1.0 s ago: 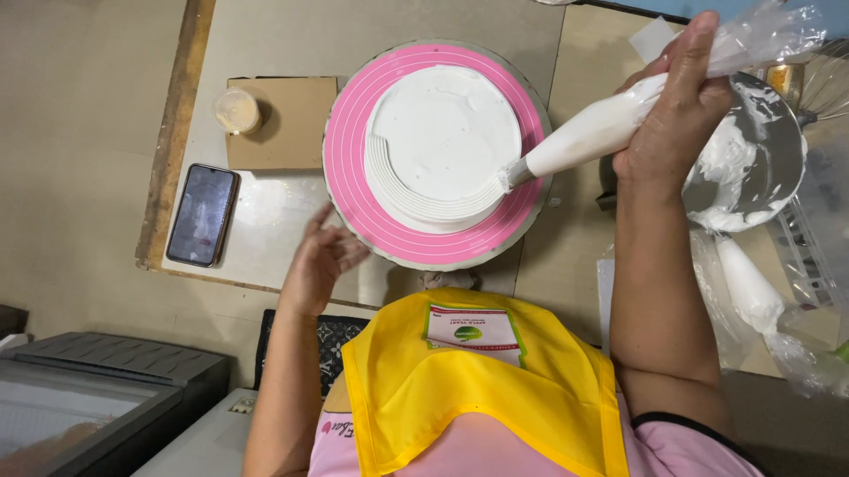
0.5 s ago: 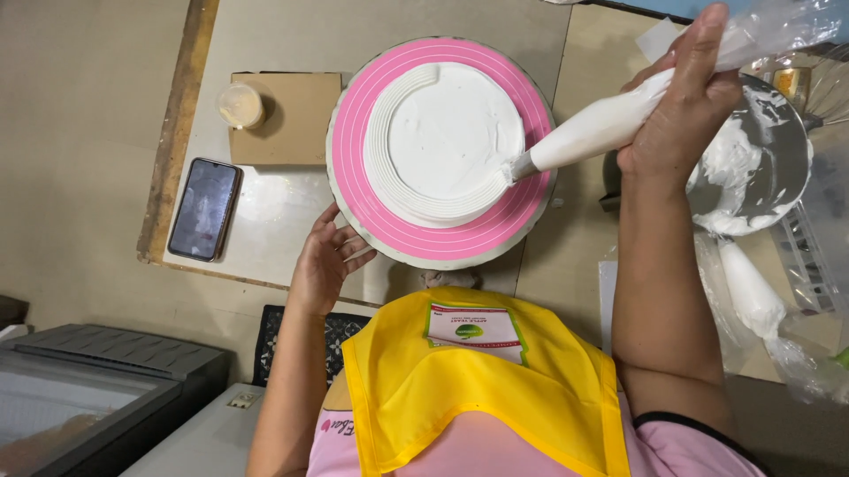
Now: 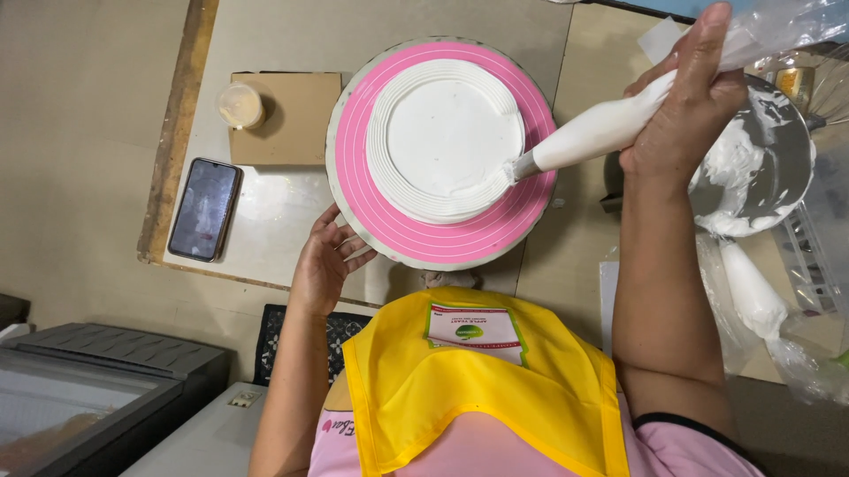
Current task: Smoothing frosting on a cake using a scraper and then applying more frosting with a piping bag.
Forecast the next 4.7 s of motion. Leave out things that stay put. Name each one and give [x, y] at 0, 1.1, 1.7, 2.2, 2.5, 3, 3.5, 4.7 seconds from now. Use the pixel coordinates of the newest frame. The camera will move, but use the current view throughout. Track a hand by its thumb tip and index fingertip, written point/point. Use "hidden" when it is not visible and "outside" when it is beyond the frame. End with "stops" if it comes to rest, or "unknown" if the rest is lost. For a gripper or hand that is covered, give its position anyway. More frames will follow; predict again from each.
piping bag with metal tip: [639, 110] [607, 105] [601, 108] [599, 102] [603, 103] [609, 103] [637, 58] [564, 105]
left hand: [334, 227]/[342, 202] [337, 229]/[336, 206] [329, 225]/[325, 198] [321, 223]/[311, 192] [329, 228]/[324, 196] [335, 230]/[331, 197] [351, 235]/[344, 205] [323, 225]/[312, 197]
right hand: [722, 14]/[677, 50] [695, 21]/[644, 55] [669, 22]/[623, 68] [673, 10]/[629, 59] [674, 10]/[633, 57] [684, 7]/[643, 50] [679, 10]/outside [610, 34]/[595, 47]

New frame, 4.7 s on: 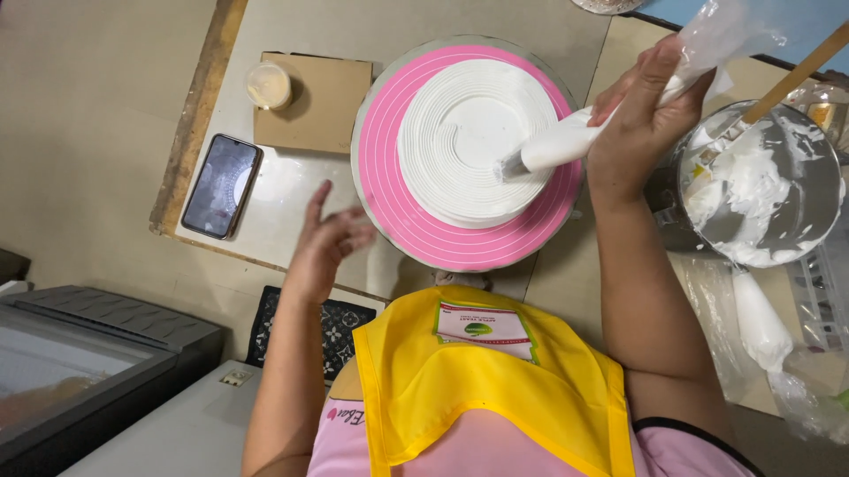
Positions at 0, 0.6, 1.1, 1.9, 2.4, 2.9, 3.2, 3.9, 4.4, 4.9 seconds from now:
piping bag with metal tip: [610, 117] [616, 115] [641, 98] [591, 105] [597, 103] [613, 89] [605, 73] [564, 91] [595, 101] [731, 358]
left hand: [347, 213]/[334, 184] [359, 219]/[353, 191] [369, 223]/[361, 196] [329, 210]/[321, 182] [361, 215]/[361, 189] [362, 216]/[360, 190] [367, 219]/[359, 191] [366, 218]/[362, 193] [365, 217]/[361, 193] [429, 285]/[436, 266]
right hand: [671, 49]/[650, 61] [682, 42]/[670, 49] [718, 30]/[701, 36] [650, 21]/[644, 31] [648, 17]/[653, 8] [664, 8]/outside [634, 18]/outside [594, 46]/[661, 18] [652, 50]/[732, 41] [807, 337]/[782, 327]

